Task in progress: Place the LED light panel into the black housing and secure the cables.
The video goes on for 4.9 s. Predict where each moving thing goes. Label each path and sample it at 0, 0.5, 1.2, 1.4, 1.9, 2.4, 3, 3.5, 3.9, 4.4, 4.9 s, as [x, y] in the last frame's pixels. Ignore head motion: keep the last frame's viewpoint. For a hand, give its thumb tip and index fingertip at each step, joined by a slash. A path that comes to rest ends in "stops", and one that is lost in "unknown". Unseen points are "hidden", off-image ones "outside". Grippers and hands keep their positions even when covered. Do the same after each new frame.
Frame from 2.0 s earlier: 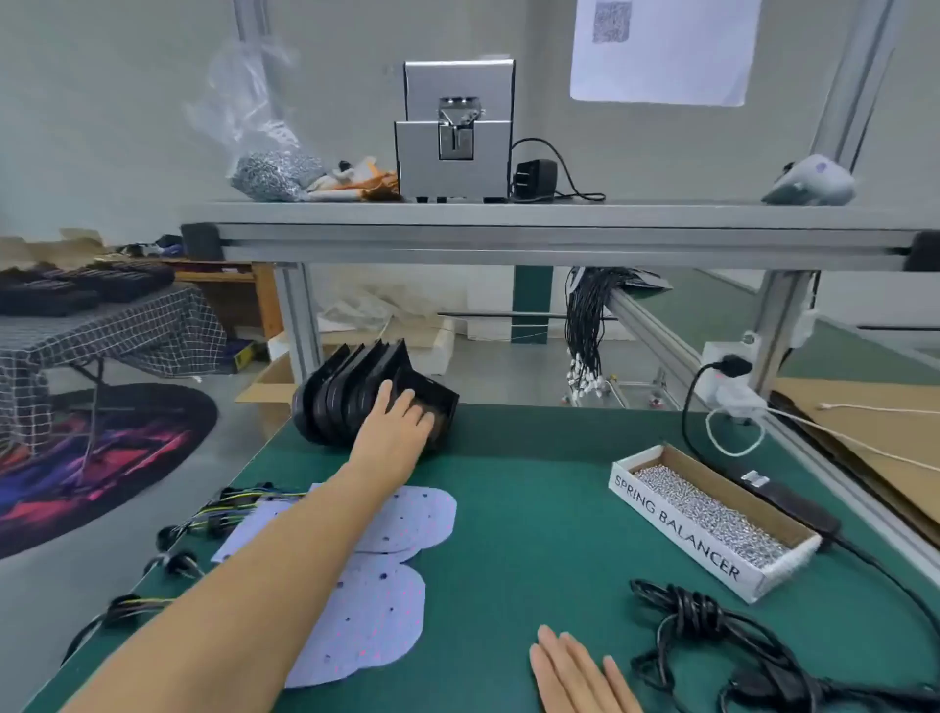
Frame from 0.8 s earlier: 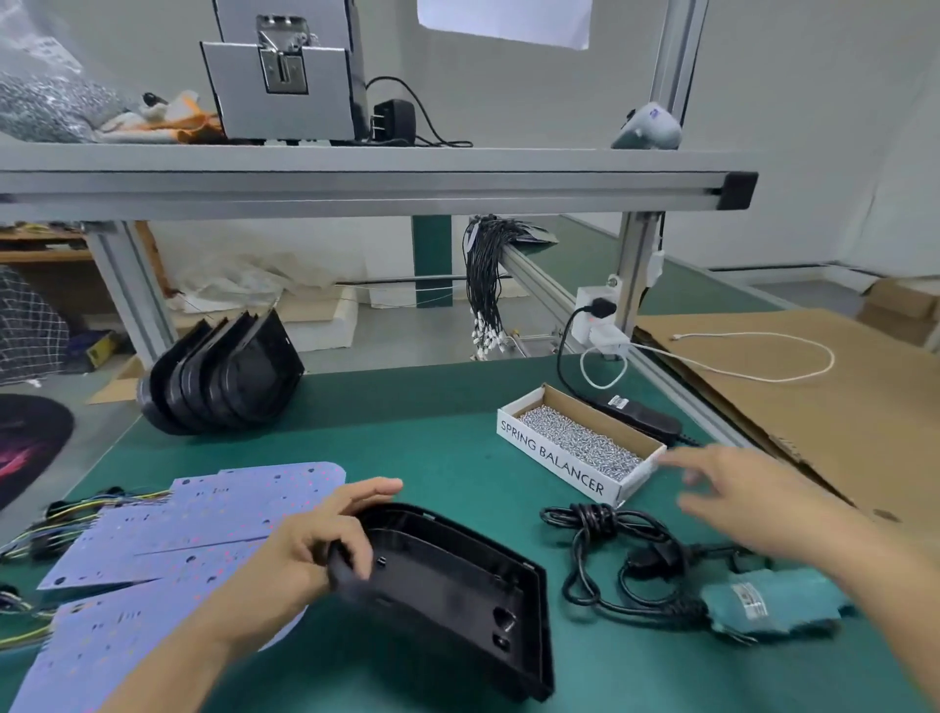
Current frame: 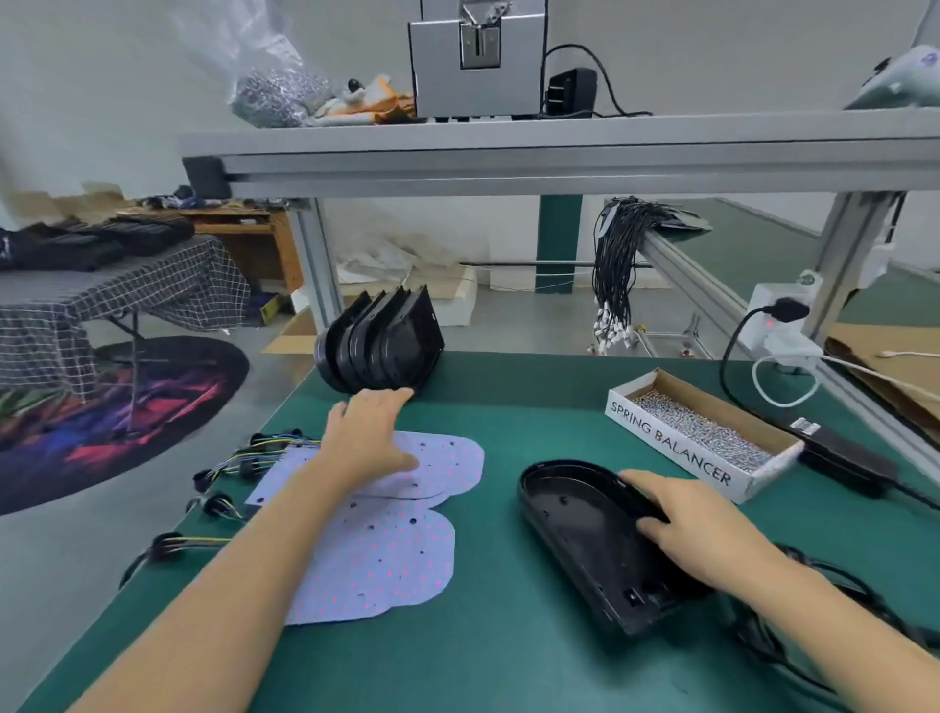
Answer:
black plastic housing: [605, 541] [612, 571] [612, 571] [612, 571] [612, 571] [601, 552] [497, 417] [505, 419] [524, 437] [572, 474] [603, 495]
LED panel with attached cable: [397, 468] [385, 470] [472, 452] [683, 474] [833, 599] [828, 586] [768, 564] [704, 576] [726, 580] [730, 591] [749, 605]
left hand: [408, 455]/[408, 386] [279, 452]/[287, 459] [342, 395]/[341, 322] [236, 385]/[252, 392] [737, 551]/[705, 560] [568, 467]/[617, 450] [454, 391]/[441, 401] [450, 441]/[456, 422] [482, 483]/[492, 446] [531, 496]/[531, 448] [576, 498]/[583, 420]
right hand: [639, 515]/[614, 460] [485, 467]/[470, 428] [413, 315]/[398, 311] [591, 331]/[578, 323] [719, 371]/[669, 385] outside/[881, 225] [883, 236]/[849, 235] [567, 394]/[576, 420] [552, 380]/[574, 420] [606, 370]/[609, 415] [578, 389]/[623, 439]

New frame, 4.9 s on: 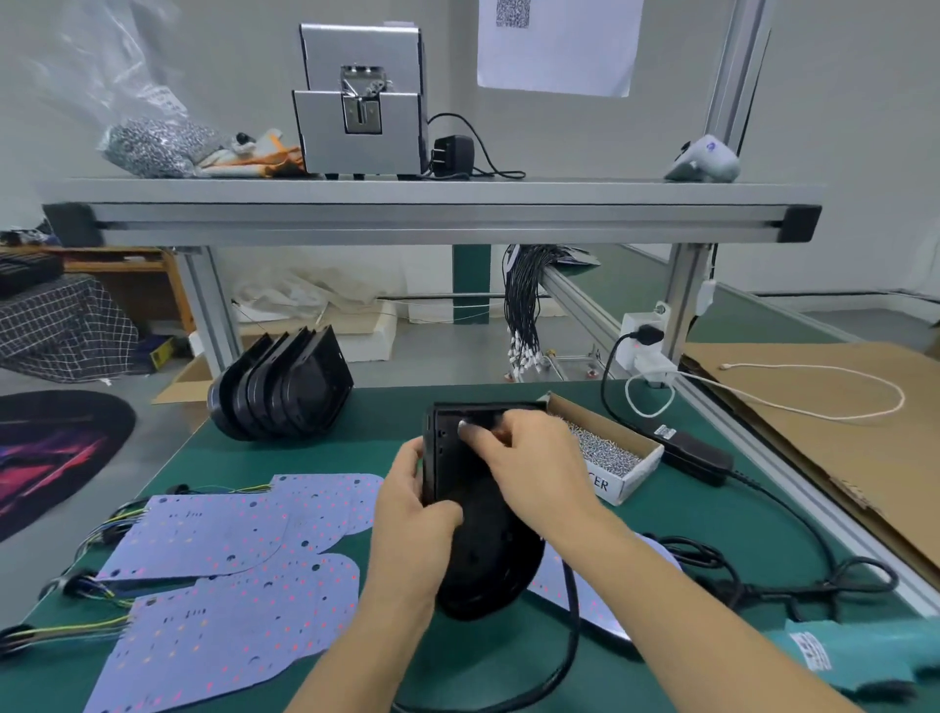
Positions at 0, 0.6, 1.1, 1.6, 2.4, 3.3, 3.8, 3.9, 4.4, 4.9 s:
black plastic housing: [482, 512] [502, 528] [454, 460] [465, 464] [530, 532] [679, 494] [463, 502] [441, 525] [435, 545] [430, 498]
LED panel with attached cable: [590, 588] [578, 583] [598, 560] [611, 596] [641, 512] [635, 554] [632, 578] [634, 579] [600, 543] [592, 571]
left hand: [462, 519]/[466, 446] [472, 504]/[483, 422] [435, 461]/[410, 423] [445, 486]/[425, 452] [512, 515]/[519, 464] [634, 503]/[669, 432] [436, 527]/[442, 459] [418, 540]/[432, 459] [420, 525]/[428, 461] [422, 555]/[446, 451]
right hand: [462, 418]/[502, 459] [498, 431]/[484, 451] [462, 552]/[460, 594] [460, 523]/[473, 497] [497, 453]/[506, 476] [647, 554]/[623, 504] [493, 508]/[493, 500] [465, 500]/[470, 488] [408, 480]/[421, 472] [441, 470]/[432, 492]

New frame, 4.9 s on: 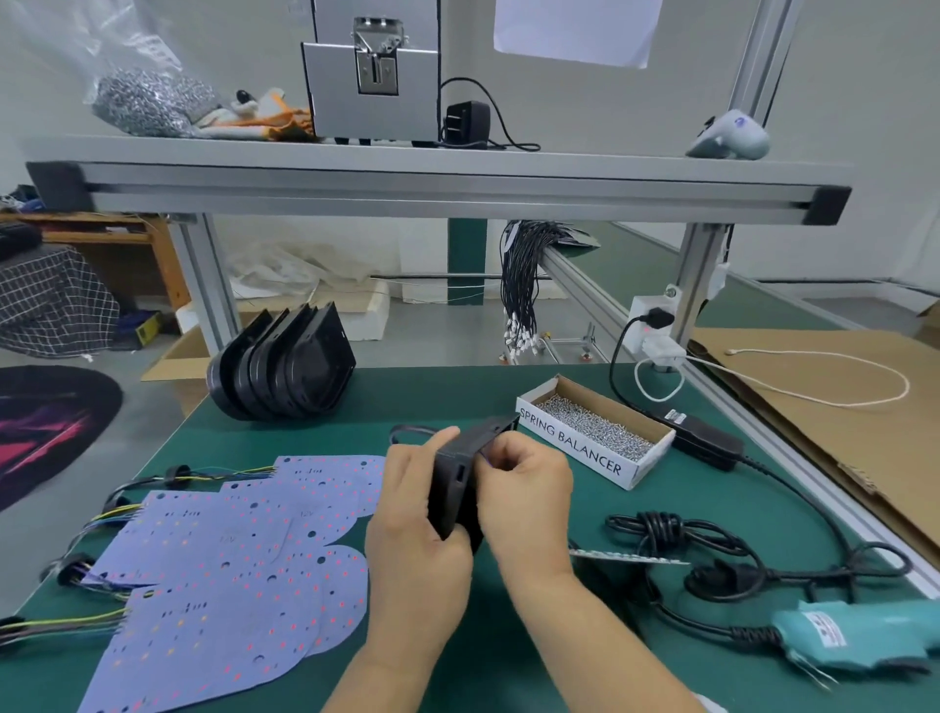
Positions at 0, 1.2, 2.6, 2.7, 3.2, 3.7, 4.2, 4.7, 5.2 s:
black plastic housing: [463, 485] [430, 482] [450, 494] [467, 498] [507, 532] [528, 491] [517, 487] [494, 514] [517, 506]
LED panel with attached cable: [624, 559] [527, 603] [497, 518] [508, 545] [550, 458] [539, 488] [528, 484] [496, 521] [518, 510]
left hand: [447, 541]/[473, 435] [406, 451]/[398, 419] [422, 438]/[425, 429] [437, 438]/[443, 433] [473, 451]/[481, 438] [521, 473]/[503, 443] [499, 476]/[487, 439] [466, 456]/[462, 427] [514, 512]/[488, 450]
right hand: [463, 454]/[458, 477] [575, 394]/[550, 386] [534, 490]/[540, 478] [539, 582]/[546, 536] [595, 512]/[569, 484] [558, 524]/[516, 510] [530, 548]/[505, 505] [549, 478]/[571, 416] [531, 468]/[534, 449]

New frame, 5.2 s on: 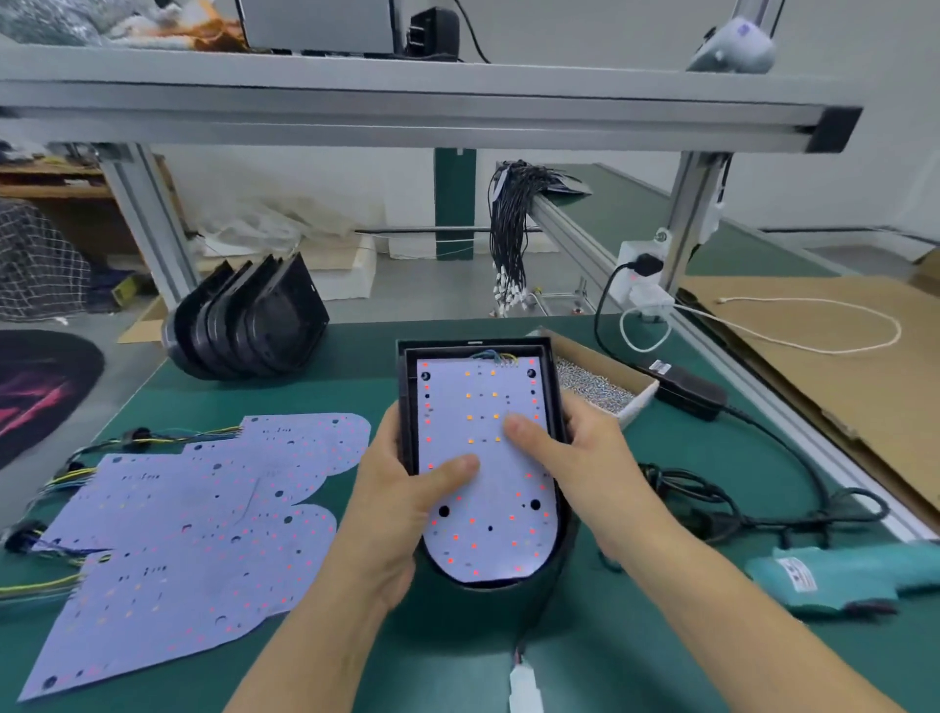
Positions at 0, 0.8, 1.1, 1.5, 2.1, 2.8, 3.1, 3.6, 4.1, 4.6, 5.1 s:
black plastic housing: [485, 462] [482, 465] [471, 498] [491, 502] [481, 507] [473, 494] [464, 494] [487, 496] [465, 510] [451, 513] [449, 492]
LED panel with attached cable: [486, 466] [482, 465] [472, 498] [492, 502] [478, 505] [473, 494] [481, 512] [486, 518] [460, 523] [452, 511] [444, 501]
left hand: [479, 468]/[455, 404] [478, 512]/[462, 432] [453, 392]/[441, 397] [477, 409]/[462, 389] [471, 422]/[465, 394] [468, 446]/[444, 398] [447, 470]/[449, 414] [473, 499]/[483, 437] [465, 354]/[483, 381] [471, 394]/[487, 409] [468, 375]/[475, 416]
right hand: [500, 422]/[504, 402] [498, 457]/[499, 418] [494, 474]/[485, 443] [517, 424]/[502, 423] [514, 421]/[486, 421] [508, 426]/[488, 418] [563, 507]/[474, 454] [489, 345]/[483, 360] [465, 334]/[457, 363] [477, 332]/[470, 359] [500, 316]/[492, 341]

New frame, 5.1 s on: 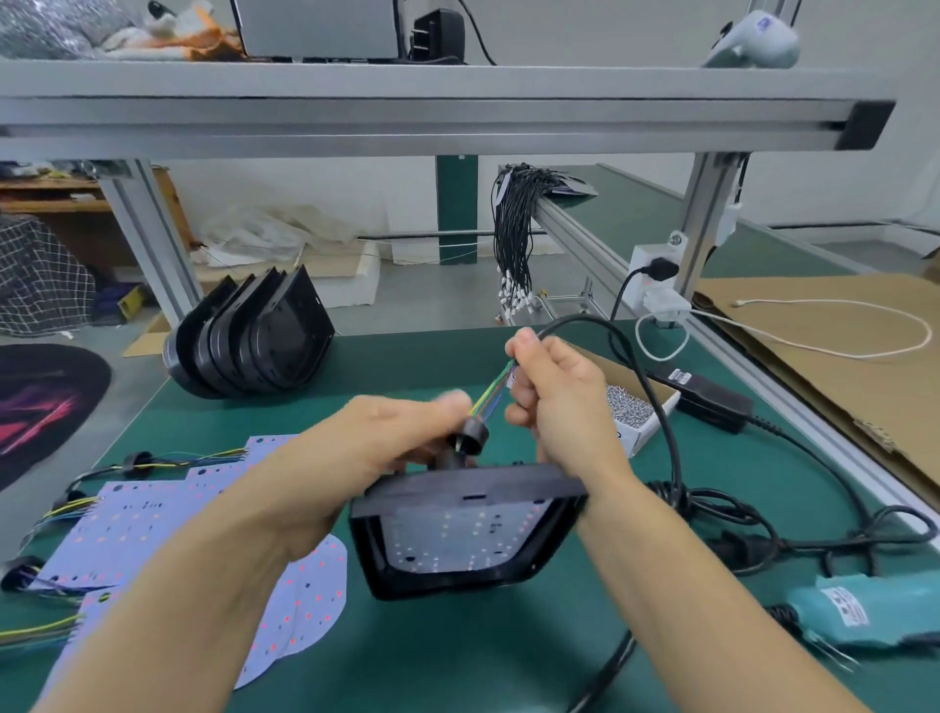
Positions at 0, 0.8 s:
black plastic housing: [467, 526] [526, 559]
left hand: [486, 402]/[494, 443] [518, 574]/[499, 507]
right hand: [517, 332]/[509, 360] [517, 475]/[493, 464]

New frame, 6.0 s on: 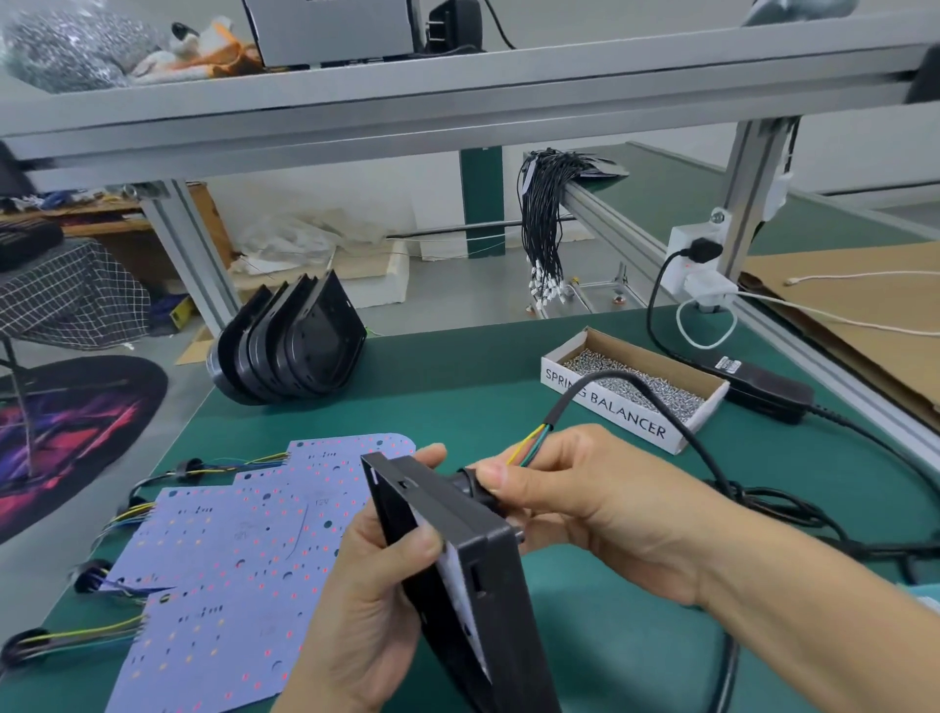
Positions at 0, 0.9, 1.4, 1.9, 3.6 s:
black plastic housing: [463, 588] [490, 555] [479, 538] [475, 540] hidden
LED panel with attached cable: [455, 588] [490, 555] [482, 533] [480, 534] hidden
left hand: [462, 573]/[461, 471] [487, 512]/[477, 435] [479, 486]/[476, 410] [471, 495]/[473, 432] unknown
right hand: [478, 485]/[455, 513] [467, 433]/[475, 447] [452, 381]/[455, 419] [459, 357]/[451, 398] unknown

